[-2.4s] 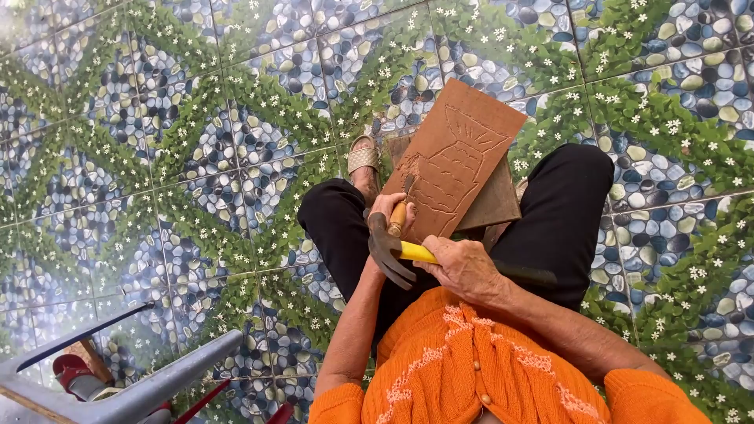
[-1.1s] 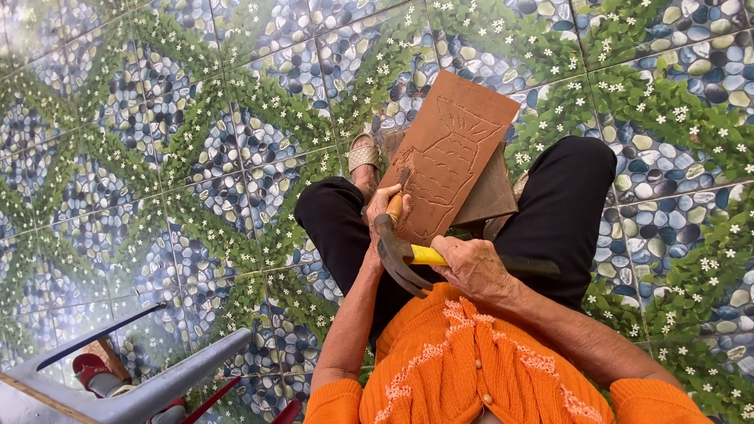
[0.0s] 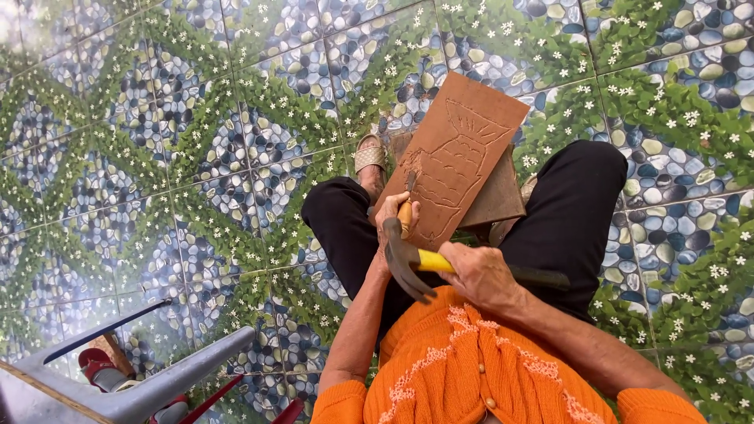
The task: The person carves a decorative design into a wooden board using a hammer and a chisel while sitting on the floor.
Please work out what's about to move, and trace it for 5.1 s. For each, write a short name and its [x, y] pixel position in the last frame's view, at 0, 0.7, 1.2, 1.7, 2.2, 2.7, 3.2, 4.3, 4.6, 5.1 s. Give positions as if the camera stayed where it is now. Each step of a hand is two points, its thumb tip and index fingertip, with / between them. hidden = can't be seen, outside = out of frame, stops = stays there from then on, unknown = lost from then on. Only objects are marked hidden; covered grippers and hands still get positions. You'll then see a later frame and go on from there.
claw hammer with yellow and black handle: [439, 263] [438, 275] [437, 264] [436, 269] [435, 267] [434, 268] [447, 260] [466, 265] [454, 265] [453, 266]

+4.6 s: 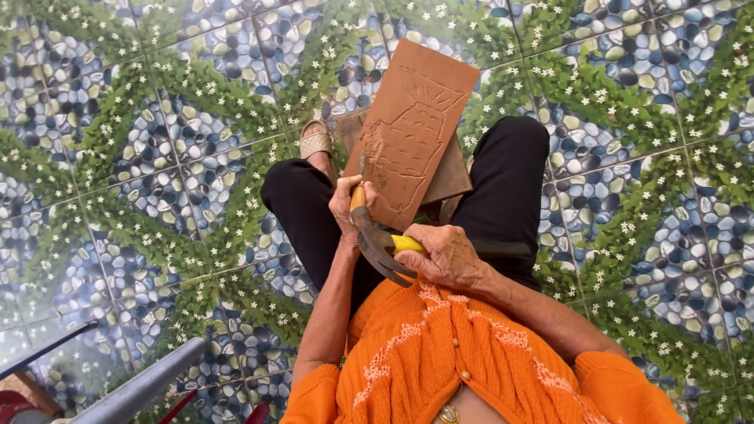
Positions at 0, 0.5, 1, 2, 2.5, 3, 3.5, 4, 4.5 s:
right hand: [398, 250]/[406, 247] [396, 250]/[405, 248] [395, 246]/[407, 246] [391, 247]/[403, 246] [390, 265]/[404, 259] [391, 250]/[407, 248] [392, 261]/[406, 257] [391, 256]/[407, 255] [396, 261]/[410, 258]

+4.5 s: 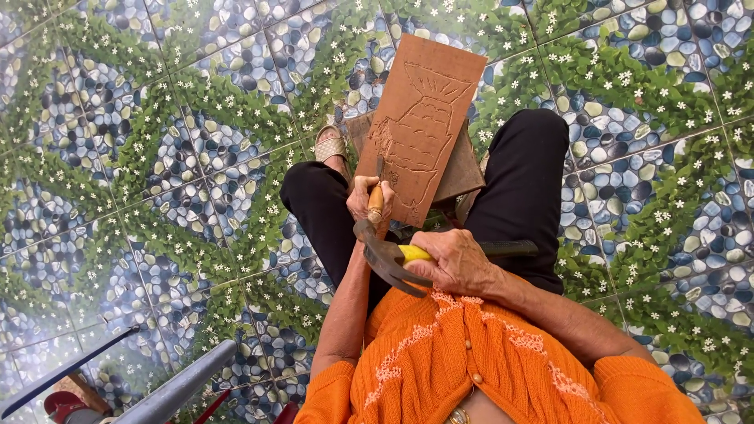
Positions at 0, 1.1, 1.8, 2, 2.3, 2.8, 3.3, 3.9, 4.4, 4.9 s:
claw hammer with yellow and black handle: [419, 253] [419, 243] [418, 248] [421, 242] [422, 248] [423, 242] [431, 245] [428, 248] [434, 242] [433, 239]
right hand: [404, 260]/[420, 257] [400, 246]/[419, 250] [400, 256]/[420, 252] [402, 248]/[424, 249] [405, 256]/[422, 255] [409, 247]/[427, 249] [413, 250]/[431, 250] [410, 258]/[429, 253] [417, 250]/[434, 249] [418, 243]/[433, 244]

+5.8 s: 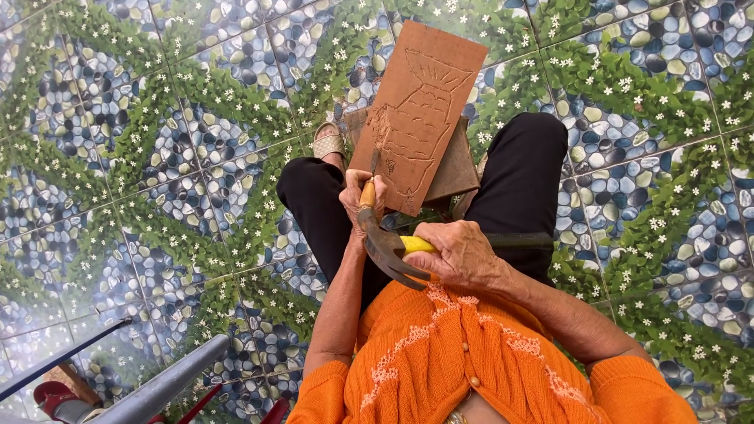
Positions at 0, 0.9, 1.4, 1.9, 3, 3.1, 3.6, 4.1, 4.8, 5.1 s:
claw hammer with yellow and black handle: [422, 245] [412, 240] [406, 240] [413, 248] [412, 234] [414, 245] [417, 236] [409, 228] [409, 228] [410, 244]
chisel with wooden handle: [370, 185] [367, 183] [369, 179] [370, 173] stops
left hand: [378, 176]/[368, 178] [373, 173]/[365, 177] [376, 170]/[368, 172] [376, 165]/[368, 168] [382, 158]/[368, 160] [380, 159]/[369, 162] stops
right hand: [406, 251]/[424, 250] [391, 248]/[413, 250] [387, 247]/[408, 243] [390, 262]/[410, 253] [393, 244]/[409, 232] [389, 256]/[404, 245] [395, 248]/[411, 243] [390, 235]/[410, 233] [388, 237]/[411, 241] [385, 258]/[407, 249]

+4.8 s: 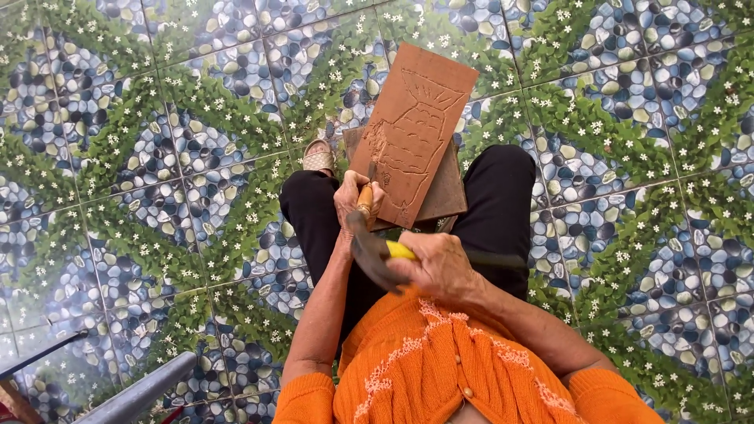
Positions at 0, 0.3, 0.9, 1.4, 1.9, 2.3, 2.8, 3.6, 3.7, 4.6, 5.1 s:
claw hammer with yellow and black handle: [406, 251] [409, 267] [404, 246] [439, 214] [523, 185] [489, 66] [465, 92] [484, 131] [491, 127] [465, 235] [441, 254]
chisel with wooden handle: [368, 191] [367, 189] [367, 187] [364, 187] [362, 112] [369, 138] [357, 136] [352, 160] [347, 158] [349, 205] [349, 212]
wooden board with carved fish: [410, 134] [410, 134] [410, 134] [410, 134] [405, 127] [406, 128] [401, 137] [402, 168] [404, 167] [412, 168] [412, 168]
left hand: [374, 184]/[364, 182] [372, 182]/[363, 181] [375, 182]/[364, 180] [373, 179]/[363, 178] [356, 119]/[359, 105] [363, 137]/[364, 137] [359, 149]/[359, 132] [362, 169]/[360, 150] [358, 161]/[353, 147] [364, 205]/[361, 195] [364, 209]/[361, 200]
right hand: [386, 259]/[408, 263] [384, 280]/[404, 272] [386, 249]/[406, 253] [419, 232]/[430, 232] [506, 171]/[511, 171] [478, 56]/[487, 31] [463, 89]/[455, 76] [478, 126]/[478, 110] [486, 121]/[491, 99] [458, 231]/[463, 261] [442, 250]/[430, 249]

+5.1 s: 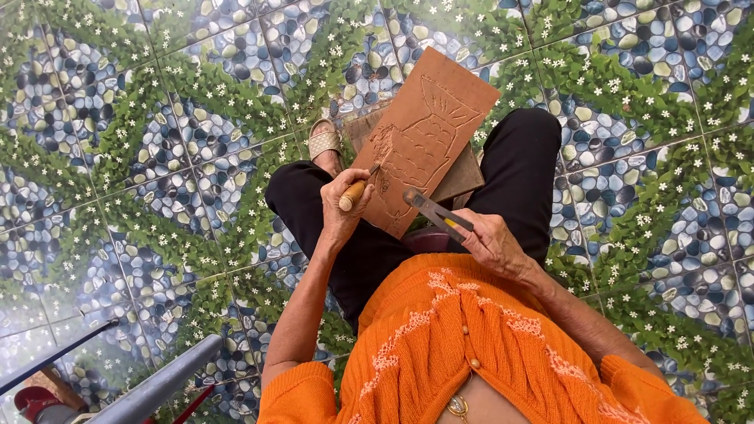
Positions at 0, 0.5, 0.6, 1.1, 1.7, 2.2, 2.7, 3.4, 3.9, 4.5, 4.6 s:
claw hammer with yellow and black handle: [454, 224] [403, 248] [403, 251] [400, 240] [400, 249] [397, 246] [396, 255] [396, 255] [400, 240] stops
right hand: [455, 220]/[442, 220] [392, 257]/[389, 241] [393, 260]/[385, 242] [389, 246]/[383, 232] [387, 254]/[380, 241] [386, 252]/[382, 241] [385, 261]/[377, 248] [384, 262]/[379, 250] [390, 243]/[392, 238] stops

